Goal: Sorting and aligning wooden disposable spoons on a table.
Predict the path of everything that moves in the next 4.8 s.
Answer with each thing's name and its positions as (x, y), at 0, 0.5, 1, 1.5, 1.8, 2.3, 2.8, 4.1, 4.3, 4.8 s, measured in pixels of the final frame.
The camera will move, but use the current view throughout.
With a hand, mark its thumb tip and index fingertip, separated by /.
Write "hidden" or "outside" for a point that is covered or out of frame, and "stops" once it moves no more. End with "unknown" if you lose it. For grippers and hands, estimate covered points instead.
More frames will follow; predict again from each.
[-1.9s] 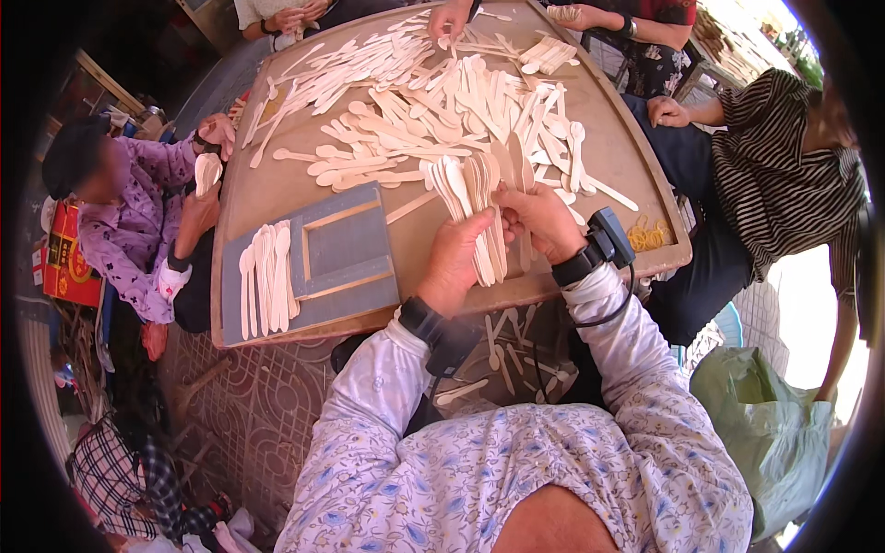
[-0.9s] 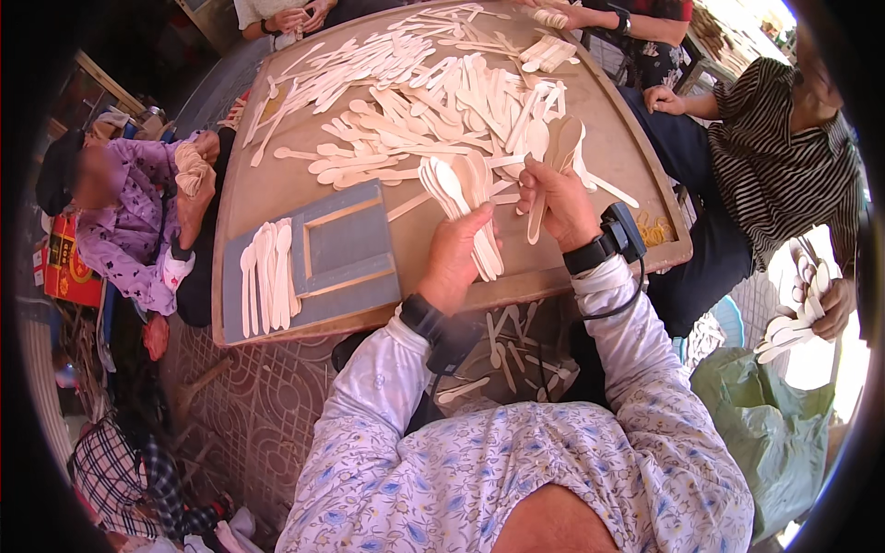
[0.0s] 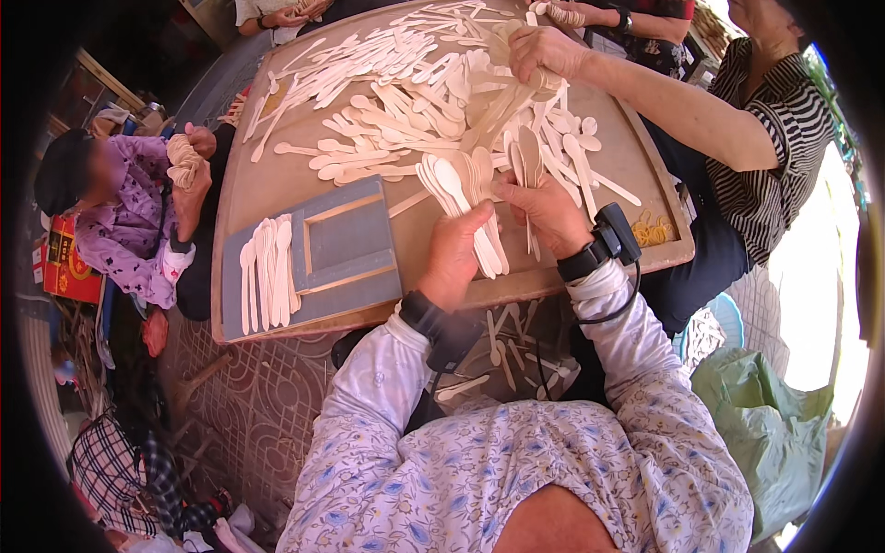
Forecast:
bundle of wooden spoons: (528, 169) (553, 160) (520, 169) (553, 157) (523, 168) (572, 155) (526, 167) (554, 151) (529, 163) (573, 153)
fanned bunch of wooden spoons: (462, 196) (457, 197) (459, 193) (460, 191) (462, 191) (455, 191) (460, 192) (470, 180) (470, 182) (461, 186)
left hand: (486, 203)/(490, 202) (484, 203)/(489, 196) (491, 208)/(495, 189) (480, 194)/(490, 197) (488, 200)/(497, 197) (482, 194)/(493, 197) (491, 197)/(501, 197) (474, 184)/(493, 196) (485, 191)/(498, 196) (480, 193)/(492, 195)
right hand: (503, 180)/(506, 181) (526, 161)/(520, 163) (497, 188)/(499, 190) (524, 162)/(527, 171) (494, 190)/(498, 195) (548, 142)/(544, 146) (498, 186)/(500, 190) (530, 157)/(532, 163) (502, 181)/(506, 188) (547, 142)/(544, 149)

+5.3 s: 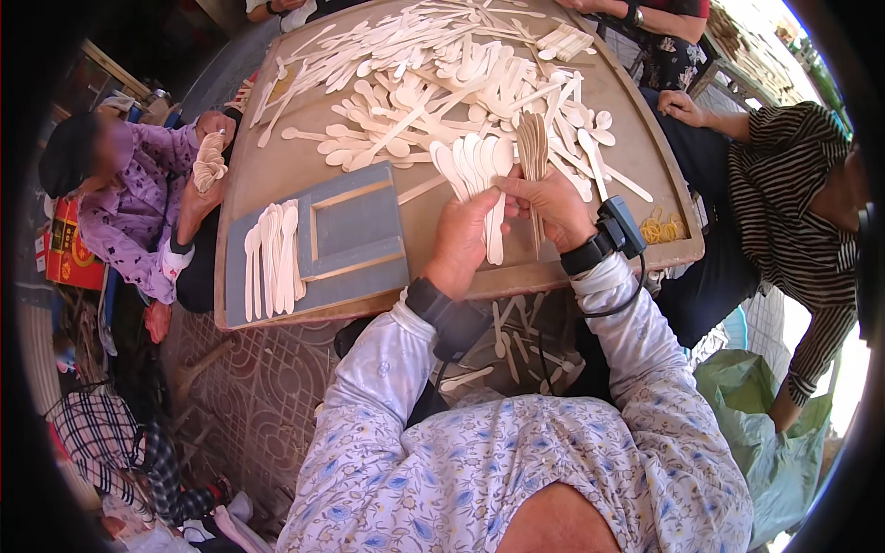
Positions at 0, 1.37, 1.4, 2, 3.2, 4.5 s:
bundle of wooden spoons: (534, 160) (605, 142) (592, 143) (566, 149) (555, 151) (536, 158)
right hand: (503, 177)/(508, 184) (571, 138)/(572, 143) (563, 142)/(565, 148) (539, 147)/(534, 143) (530, 160)/(535, 163) (501, 173)/(504, 178)

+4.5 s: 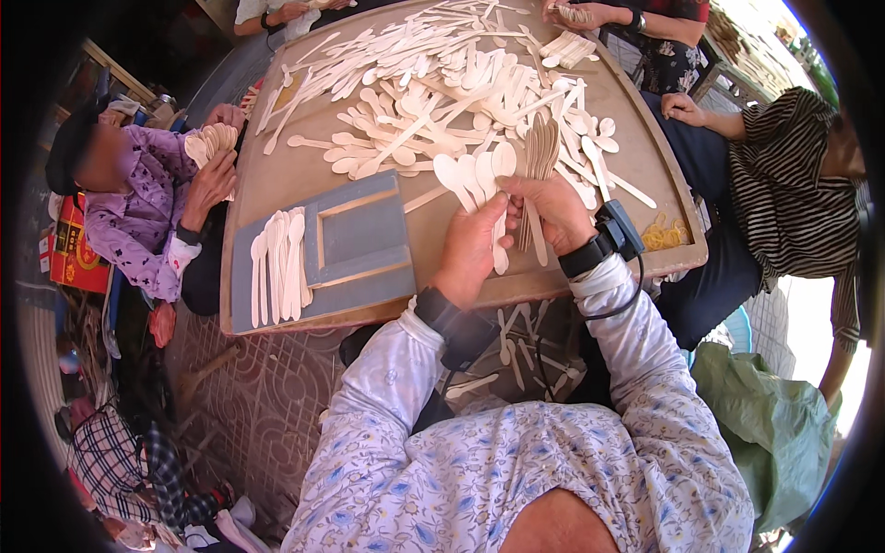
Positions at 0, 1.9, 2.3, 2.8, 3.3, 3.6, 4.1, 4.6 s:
bundle of wooden spoons: (539, 166) (540, 172) (567, 160) (579, 163) (480, 184) (462, 235) (512, 254) (501, 235)
left hand: (499, 194)/(506, 194) (480, 203)/(490, 201) (478, 186)/(492, 197) (495, 156)/(472, 149) (446, 218)/(405, 182) (461, 268)/(456, 216) (497, 268)/(490, 257) (487, 258)/(487, 225)
right hand: (504, 182)/(507, 186) (498, 194)/(493, 201) (545, 154)/(536, 158) (555, 161)/(550, 153) (480, 222)/(478, 203) (473, 257)/(467, 235) (526, 267)/(512, 246) (527, 248)/(516, 222)

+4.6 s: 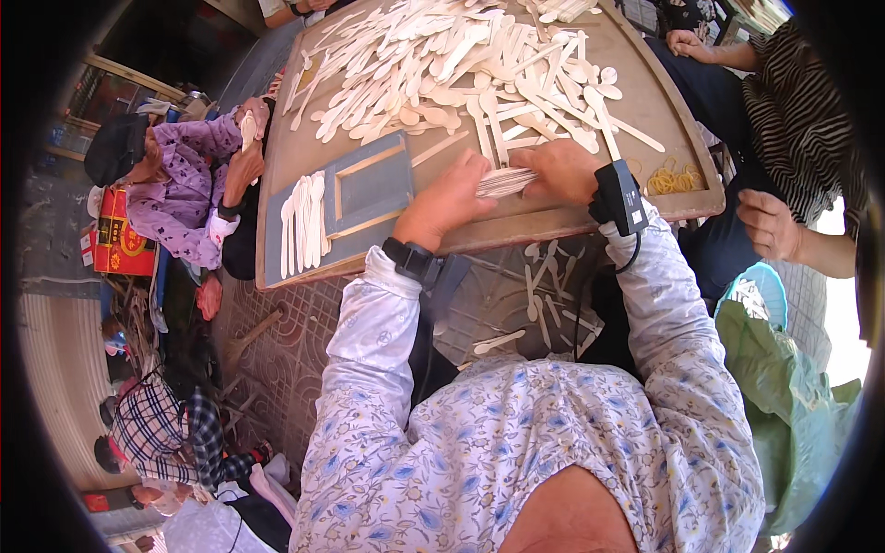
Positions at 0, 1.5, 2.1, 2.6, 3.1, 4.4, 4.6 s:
bundle of wooden spoons: (505, 181) (498, 191) (491, 190) (465, 189) (485, 177) (508, 179) (511, 178)
left hand: (491, 203)/(490, 172) (490, 212)/(489, 183) (492, 206)/(488, 183) (430, 155)/(444, 154) (432, 142)/(449, 131) (490, 197)/(489, 176) (489, 197)/(488, 176)
right hand: (532, 193)/(521, 168) (519, 196)/(509, 161) (506, 191)/(502, 176) (494, 185)/(494, 176) (506, 182)/(504, 166) (531, 183)/(518, 163) (540, 184)/(525, 163)

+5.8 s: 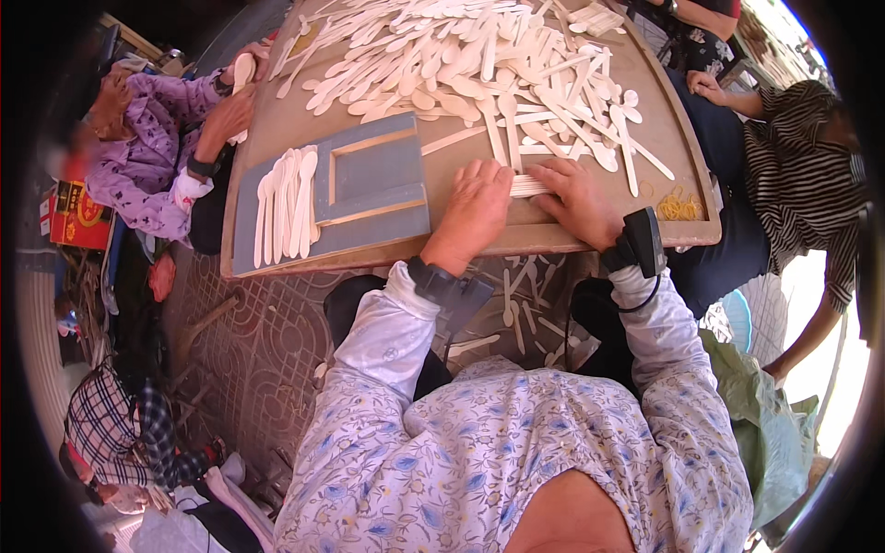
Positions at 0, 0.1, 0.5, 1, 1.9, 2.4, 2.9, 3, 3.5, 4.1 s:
bundle of wooden spoons: (526, 185) (541, 182) (447, 151) (402, 164) (410, 177) (414, 186) (411, 179) (414, 181) (411, 179) (407, 149)
left hand: (506, 197)/(512, 177) (515, 193)/(519, 176) (416, 165)/(419, 146) (372, 175)/(379, 158) (383, 198)/(377, 171) (395, 220)/(374, 182) (393, 219)/(376, 170) (394, 218)/(378, 170) (369, 195)/(374, 176) (363, 164)/(370, 146)
right hand: (546, 190)/(537, 166) (548, 195)/(539, 169) (462, 164)/(448, 135) (417, 171)/(399, 149) (427, 182)/(408, 168) (433, 157)/(421, 159) (430, 169)/(420, 158) (432, 179)/(421, 163) (454, 189)/(432, 160) (445, 155)/(428, 132)

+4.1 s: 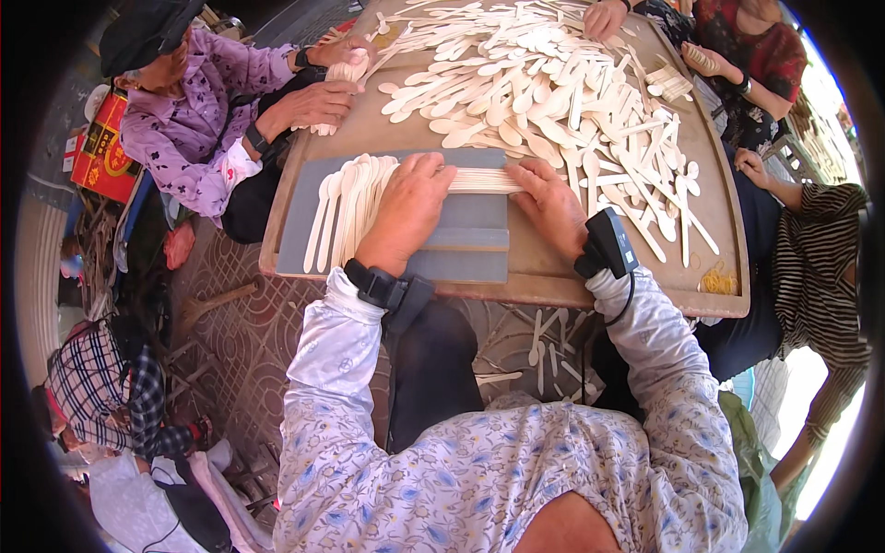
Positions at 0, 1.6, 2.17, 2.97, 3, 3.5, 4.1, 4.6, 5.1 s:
bundle of wooden spoons: (480, 180) (474, 187) (492, 194) (466, 190) stops
small stack of wooden spoons: (348, 206) (348, 206) (348, 206) (348, 211) (352, 203) (350, 206) (347, 174) (359, 175) (363, 165)
left hand: (442, 188)/(451, 171) (440, 211)/(442, 169) (456, 217)/(453, 177) (341, 202)/(298, 181) (353, 206)/(308, 180) (361, 219)/(337, 176) (347, 208)/(333, 188) (347, 207)/(341, 195) (352, 193)/(344, 185)
right hand: (523, 196)/(511, 170) (520, 210)/(517, 166) (529, 224)/(530, 171) (563, 206)/(570, 172) (567, 204)/(573, 170) (575, 209)/(587, 175) (586, 186)/(595, 152) stops

